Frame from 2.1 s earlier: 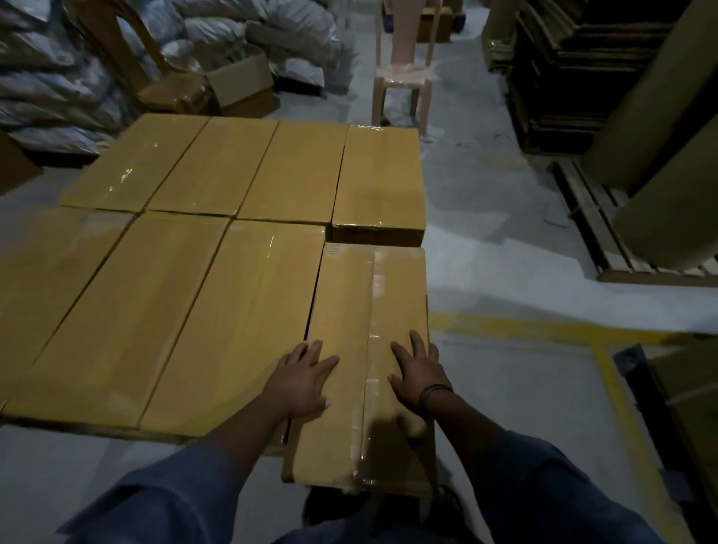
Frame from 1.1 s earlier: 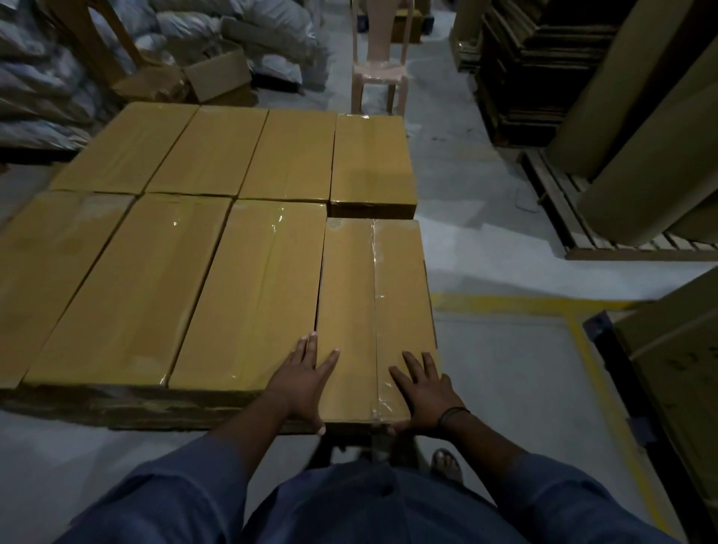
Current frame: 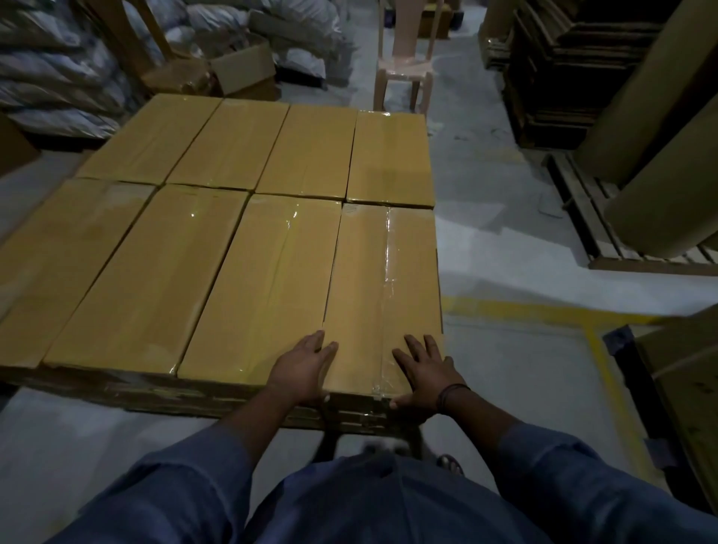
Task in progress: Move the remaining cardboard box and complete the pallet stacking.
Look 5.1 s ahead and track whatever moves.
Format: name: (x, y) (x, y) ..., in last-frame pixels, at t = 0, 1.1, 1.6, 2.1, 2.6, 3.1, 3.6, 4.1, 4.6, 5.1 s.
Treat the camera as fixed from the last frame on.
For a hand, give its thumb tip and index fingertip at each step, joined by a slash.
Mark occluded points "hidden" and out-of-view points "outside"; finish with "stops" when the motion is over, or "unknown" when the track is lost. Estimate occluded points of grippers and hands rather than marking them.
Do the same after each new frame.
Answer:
taped brown cardboard box: (385, 292) (386, 293) (386, 292) (386, 293) (381, 218) stops
left hand: (331, 395)/(336, 333) (323, 392)/(336, 333) (315, 396)/(335, 336) (352, 383)/(338, 341) (435, 351)/(418, 323) (510, 303)/(478, 285) (487, 259)/(459, 251) (447, 175)/(426, 171) (422, 134)/(403, 135) (407, 114)/(386, 114)
right hand: (392, 405)/(396, 348) (392, 405)/(396, 348) (392, 407)/(397, 348) (389, 391)/(398, 348) (453, 351)/(457, 326) (524, 304)/(517, 284) (501, 263)/(492, 254) (465, 168)/(457, 165) (425, 124)/(417, 125) (394, 101)/(395, 114)

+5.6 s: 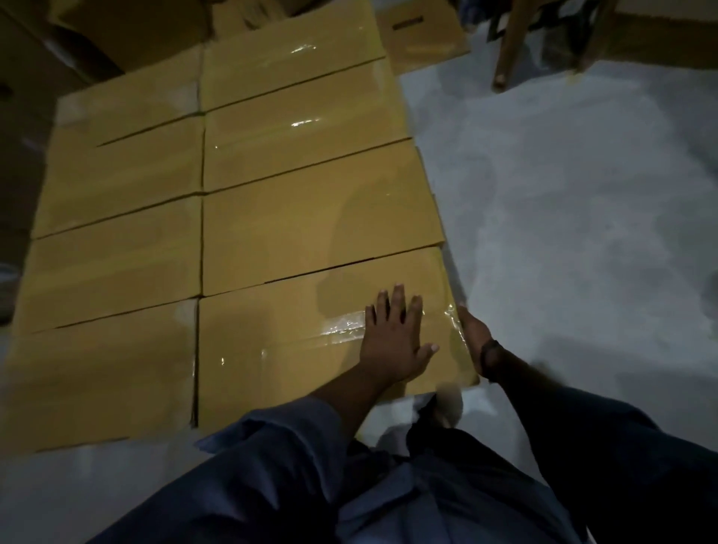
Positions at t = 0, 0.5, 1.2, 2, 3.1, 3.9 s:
left hand: (436, 343)/(415, 295) (425, 311)/(402, 264) (408, 297)/(388, 247) (436, 255)/(401, 225) (441, 152)/(402, 138) (413, 135)/(381, 133)
right hand: (454, 303)/(440, 320) (454, 263)/(451, 274) (439, 222)/(433, 245) (460, 213)/(454, 223) (454, 117)/(448, 145) (404, 112)/(420, 117)

